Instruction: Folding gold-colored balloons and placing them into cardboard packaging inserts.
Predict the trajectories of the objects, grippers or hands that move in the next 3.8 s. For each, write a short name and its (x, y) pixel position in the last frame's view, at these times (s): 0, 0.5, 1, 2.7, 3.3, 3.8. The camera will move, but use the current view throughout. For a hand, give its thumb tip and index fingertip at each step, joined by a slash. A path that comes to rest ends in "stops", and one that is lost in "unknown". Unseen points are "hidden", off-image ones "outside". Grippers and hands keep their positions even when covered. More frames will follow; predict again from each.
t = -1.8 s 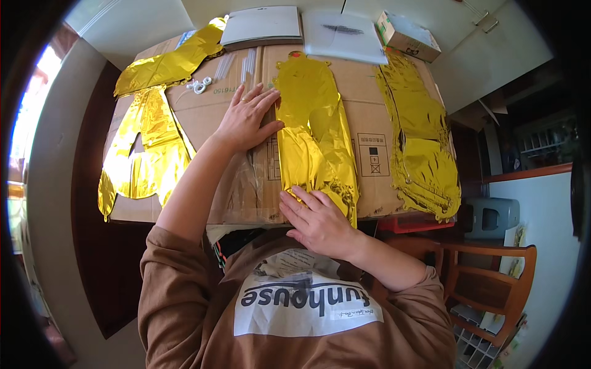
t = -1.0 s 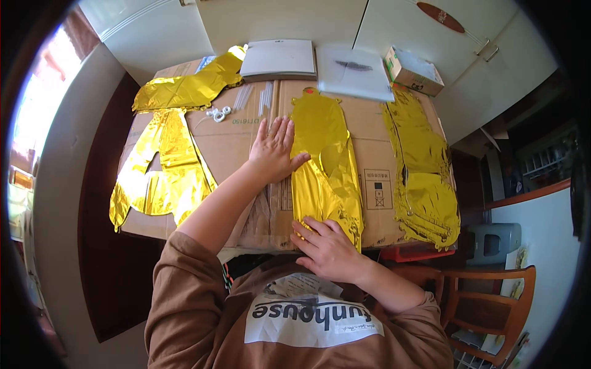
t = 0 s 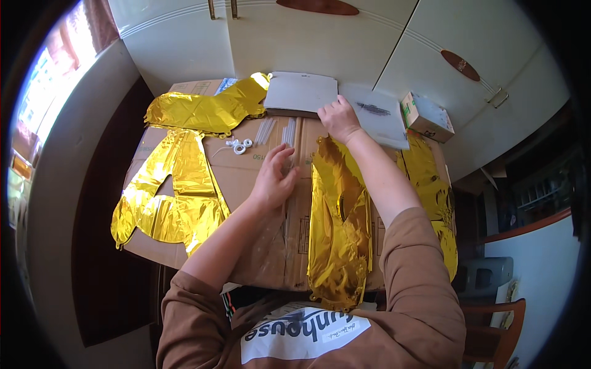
printed cardboard insert with gray back: (301, 92) (303, 93) (305, 94) (347, 218) (342, 228) (344, 232)
left hand: (297, 170)/(292, 149) (290, 117)/(279, 96) (296, 113)/(298, 107) (304, 284)/(314, 282) (325, 246)/(330, 229) (325, 245)/(331, 227)
right hand: (326, 117)/(326, 115) (326, 114)/(338, 107) (334, 105)/(340, 109) (390, 213)/(386, 178) (375, 224)/(387, 208) (381, 243)/(389, 235)

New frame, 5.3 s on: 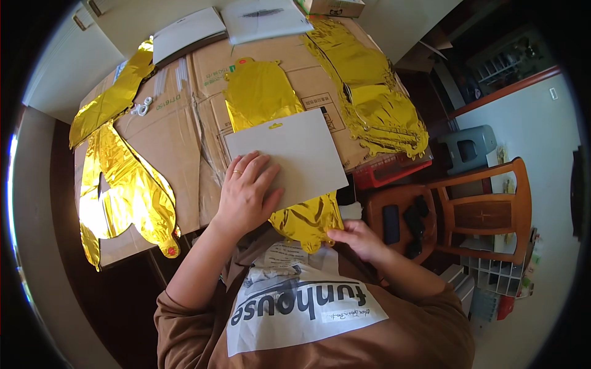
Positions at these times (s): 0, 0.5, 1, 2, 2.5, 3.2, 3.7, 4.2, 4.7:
gold foil balloon: (266, 104) (266, 99) (268, 101) (387, 172) (266, 115) (267, 135) (261, 143) (256, 144) (264, 148)
printed cardboard insert with gray back: (288, 159) (287, 154) (290, 154) (333, 111) (248, 152) (241, 171) (239, 178) (293, 115) (305, 126)
left hand: (276, 189)/(276, 165) (275, 183)/(274, 158) (277, 182)/(277, 158) (266, 103)/(303, 116) (212, 89)/(230, 90) (229, 146)/(212, 113) (251, 186)/(228, 147) (254, 203)/(241, 167) (261, 213)/(252, 188)
right hand: (329, 228)/(322, 227) (329, 180)/(319, 181) (322, 180)/(316, 185) (382, 125)/(386, 127) (292, 173)/(289, 156) (267, 206)/(273, 193) (303, 152)/(296, 124) (302, 171)/(295, 139) (313, 180)/(306, 151)

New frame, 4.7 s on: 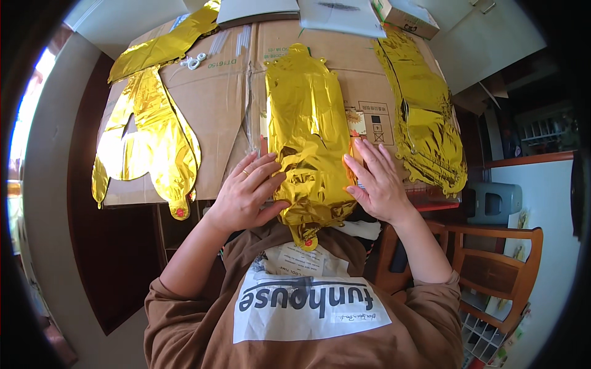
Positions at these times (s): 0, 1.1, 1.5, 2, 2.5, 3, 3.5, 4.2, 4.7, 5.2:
gold foil balloon: (309, 138) (315, 136) (315, 141) (314, 138) (314, 135) (317, 138) (329, 83) (320, 114) (327, 122) (332, 117)
printed cardboard insert with gray back: (356, 129) (274, 188) (361, 146) (362, 149) (363, 146) (365, 154) (329, 98) (365, 134) (371, 142) (366, 149)
left hand: (285, 203)/(283, 175) (286, 169)/(288, 136) (289, 201)/(288, 185) (285, 202)/(285, 193) (279, 193)/(282, 188) (280, 197)/(285, 192) (271, 104)/(277, 98) (300, 179)/(312, 150) (325, 171)/(319, 123) (331, 169)/(318, 118)
right hand: (347, 186)/(348, 155) (342, 165)/(348, 123) (347, 197)/(349, 174) (351, 198)/(350, 180) (354, 191)/(349, 178) (359, 194)/(356, 183) (387, 118)/(386, 105) (364, 183)/(360, 168) (371, 190)/(366, 177) (373, 182)/(368, 193)

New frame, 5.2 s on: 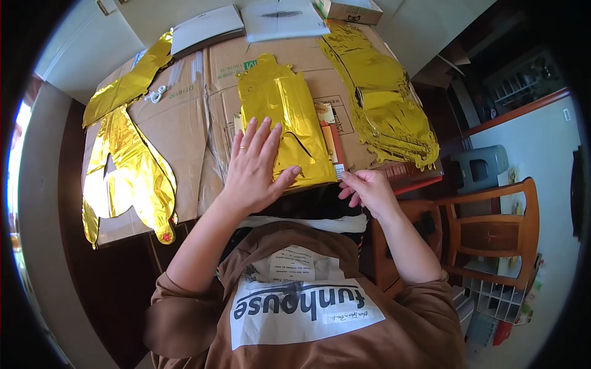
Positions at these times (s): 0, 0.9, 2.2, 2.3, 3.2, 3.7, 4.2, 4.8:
gold foil balloon: (286, 120) (286, 120) (291, 123) (289, 123) (287, 129) (279, 131) (279, 132) (268, 118)
printed cardboard insert with gray back: (331, 143) (342, 137) (333, 161) (331, 163) (300, 205) (301, 205) (297, 201) (276, 182)
left hand: (296, 169)/(274, 124) (307, 174)/(284, 127) (299, 184)/(310, 158) (303, 193)/(308, 160) (286, 184)/(268, 143) (279, 191)/(259, 146) (269, 180)/(252, 137) (254, 157)/(240, 119)
right hand: (343, 173)/(341, 185) (367, 160)/(363, 164) (352, 182)/(349, 178) (348, 183)/(345, 182) (311, 180)/(318, 140) (317, 177)/(315, 138) (321, 175)/(316, 136) (303, 163)/(304, 123)

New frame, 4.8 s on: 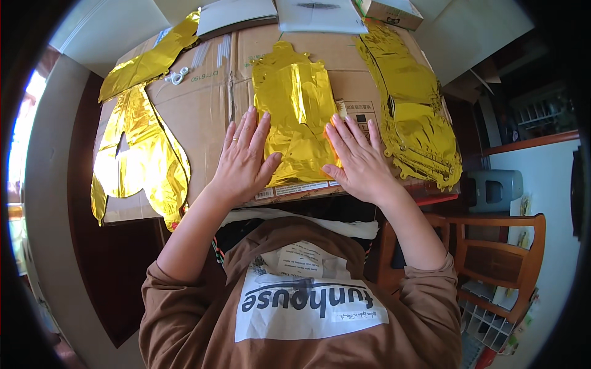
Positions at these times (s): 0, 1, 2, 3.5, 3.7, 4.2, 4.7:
left hand: (275, 155)/(265, 114) (238, 237)/(223, 243) (282, 157)/(277, 123) (283, 79)/(289, 50) (304, 152)/(307, 107) (289, 182)/(278, 127) (285, 179)/(277, 123)
right hand: (325, 167)/(332, 125) (323, 168)/(329, 125) (331, 158)/(337, 110) (305, 163)/(314, 117) (305, 162)/(314, 117) (305, 162)/(316, 114) (335, 150)/(338, 119)

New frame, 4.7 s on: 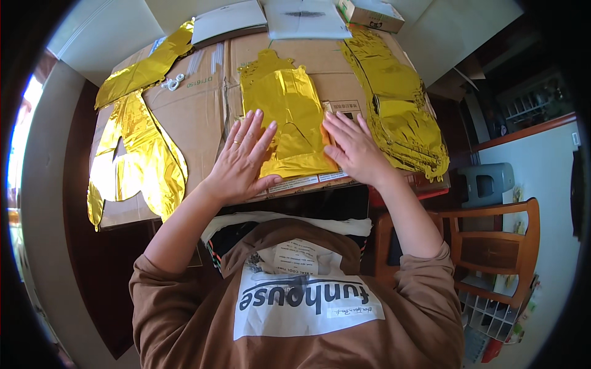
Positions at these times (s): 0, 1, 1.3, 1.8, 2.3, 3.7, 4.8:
gold foil balloon: (287, 118) (287, 118) (287, 118) (298, 154) (299, 201) (303, 263) (297, 131)
printed cardboard insert with gray back: (295, 183) (296, 196) (295, 197) (302, 226) (307, 270) (360, 260) (296, 170)
left hand: (280, 175)/(271, 122) (257, 228)/(249, 232) (256, 181)/(247, 155) (251, 219)/(240, 201) (271, 217)/(269, 206) (266, 255)/(265, 242) (281, 121)/(264, 91)
right hand: (326, 147)/(327, 119) (345, 183)/(349, 188) (351, 176)/(359, 180) (344, 212)/(347, 193) (351, 218)/(342, 201) (353, 246)/(346, 232) (318, 105)/(313, 106)

